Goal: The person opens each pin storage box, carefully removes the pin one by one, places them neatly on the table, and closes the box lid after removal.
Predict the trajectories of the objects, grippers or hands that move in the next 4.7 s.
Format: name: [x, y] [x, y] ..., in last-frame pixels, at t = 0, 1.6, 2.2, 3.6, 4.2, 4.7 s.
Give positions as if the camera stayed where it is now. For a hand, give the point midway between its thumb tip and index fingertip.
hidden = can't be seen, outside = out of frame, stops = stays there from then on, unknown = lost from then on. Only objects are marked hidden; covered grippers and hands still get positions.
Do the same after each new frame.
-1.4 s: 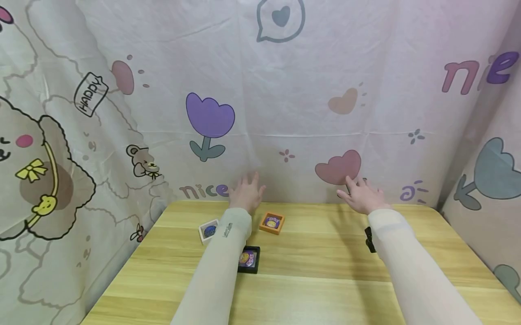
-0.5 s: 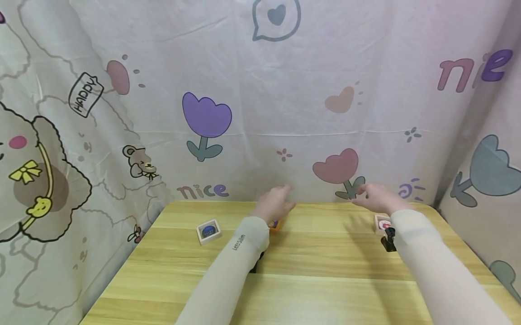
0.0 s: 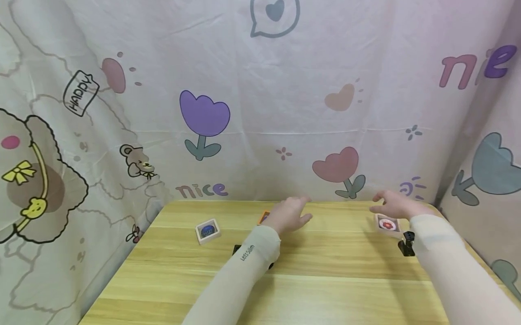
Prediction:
pale pink pin storage box: [388, 224] [385, 224] [383, 221] [377, 226] [369, 232] [363, 238]
round white pin with red flower: [388, 224] [385, 224] [383, 220] [378, 226] [370, 233] [363, 239]
left hand: [308, 210] [341, 242] [342, 243] [340, 242] [339, 244] [337, 246]
right hand: [372, 208] [384, 225] [381, 223] [377, 235] [370, 244] [361, 247]

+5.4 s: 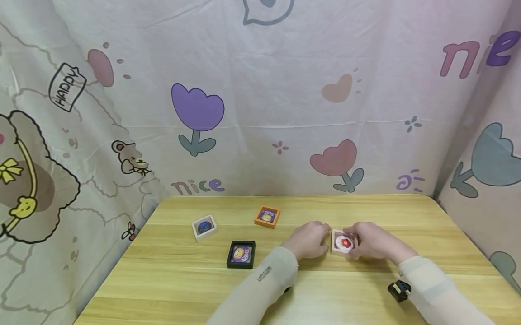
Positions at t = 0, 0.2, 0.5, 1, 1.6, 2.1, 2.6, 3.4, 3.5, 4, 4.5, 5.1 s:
pale pink pin storage box: [344, 242] [341, 246] [335, 249] [330, 252] [327, 254] [326, 255] [321, 247] [316, 249] [314, 250] [308, 253] [306, 256] [308, 259]
round white pin with red flower: [344, 243] [341, 246] [336, 249] [331, 251] [329, 254] [327, 256] [322, 247] [316, 250] [314, 251] [308, 253] [306, 257] [308, 259]
left hand: [326, 242] [323, 244] [320, 248] [314, 252] [311, 260] [308, 262] [306, 254] [307, 249] [306, 249] [301, 254] [300, 257] [296, 261]
right hand: [344, 246] [339, 249] [335, 253] [329, 255] [319, 262] [320, 257] [318, 250] [311, 253] [308, 254] [301, 257] [298, 259] [301, 263]

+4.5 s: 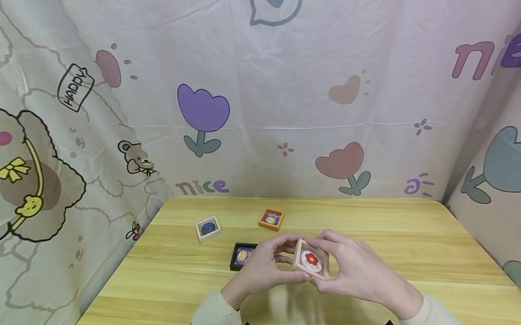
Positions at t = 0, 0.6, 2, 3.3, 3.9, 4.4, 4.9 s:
pale pink pin storage box: [311, 260] [313, 264] [305, 265] [297, 262] [301, 258] [301, 253] [302, 253]
round white pin with red flower: [311, 261] [313, 264] [306, 265] hidden [301, 257] stops
left hand: [305, 261] [301, 265] [299, 267] [294, 263] [290, 257] stops
right hand: [302, 264] [306, 268] [300, 275] [299, 271] [292, 259] [300, 258] [301, 258]

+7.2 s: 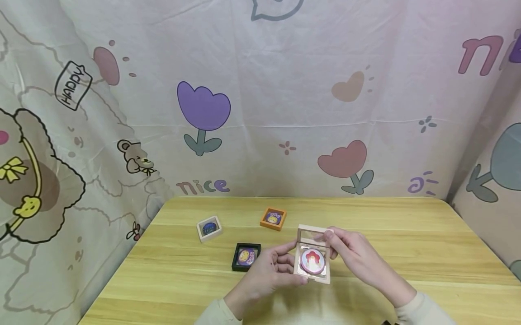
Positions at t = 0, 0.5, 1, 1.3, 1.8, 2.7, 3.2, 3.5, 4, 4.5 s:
pale pink pin storage box: [313, 255] [311, 254] [311, 253] [309, 248] [304, 244] stops
round white pin with red flower: [313, 261] [310, 260] [310, 258] [308, 253] [305, 249] [305, 251] stops
left hand: [300, 262] [298, 262] [297, 256] [294, 252] stops
right hand: [316, 240] [313, 237] [313, 237] [315, 235] [312, 250] [295, 259] stops

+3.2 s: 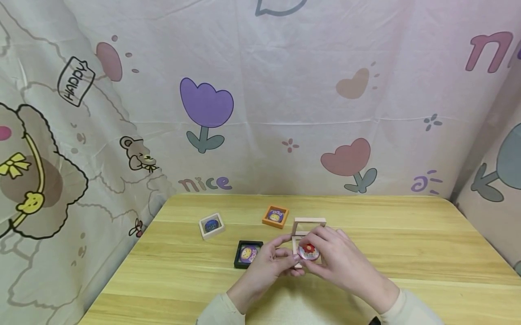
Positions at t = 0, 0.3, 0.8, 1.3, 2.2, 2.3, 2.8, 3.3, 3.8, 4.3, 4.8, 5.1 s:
round white pin with red flower: [309, 251] [309, 250] [308, 250] [308, 252] [336, 242] [342, 241] [362, 248] [375, 256] [375, 256] [376, 255] [373, 262] hidden
right hand: [297, 258] [296, 256] [296, 257] [297, 258] [329, 247] [333, 246] [353, 251] [367, 261] [368, 261] [365, 257] [338, 232] [327, 228]

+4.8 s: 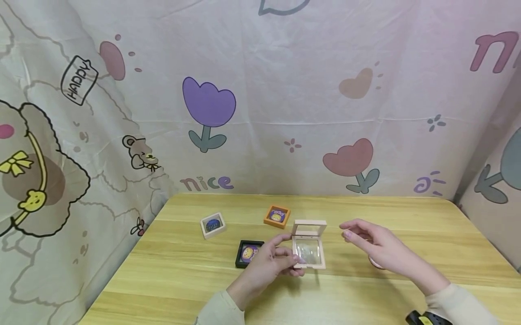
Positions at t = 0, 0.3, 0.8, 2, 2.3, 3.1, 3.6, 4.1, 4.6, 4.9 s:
pale pink pin storage box: [309, 246] [313, 250] [315, 256] [317, 255] [319, 255] [329, 258] [333, 253] [343, 246] [354, 231] [360, 228]
left hand: [294, 249] [298, 252] [300, 254] [301, 251] [304, 252] [312, 257] [318, 251] [319, 250] [316, 256] [313, 258]
right hand: [340, 232] [329, 229] [324, 233] [322, 255] [323, 258] [330, 262] [329, 257] [338, 248] [349, 232] [356, 230]

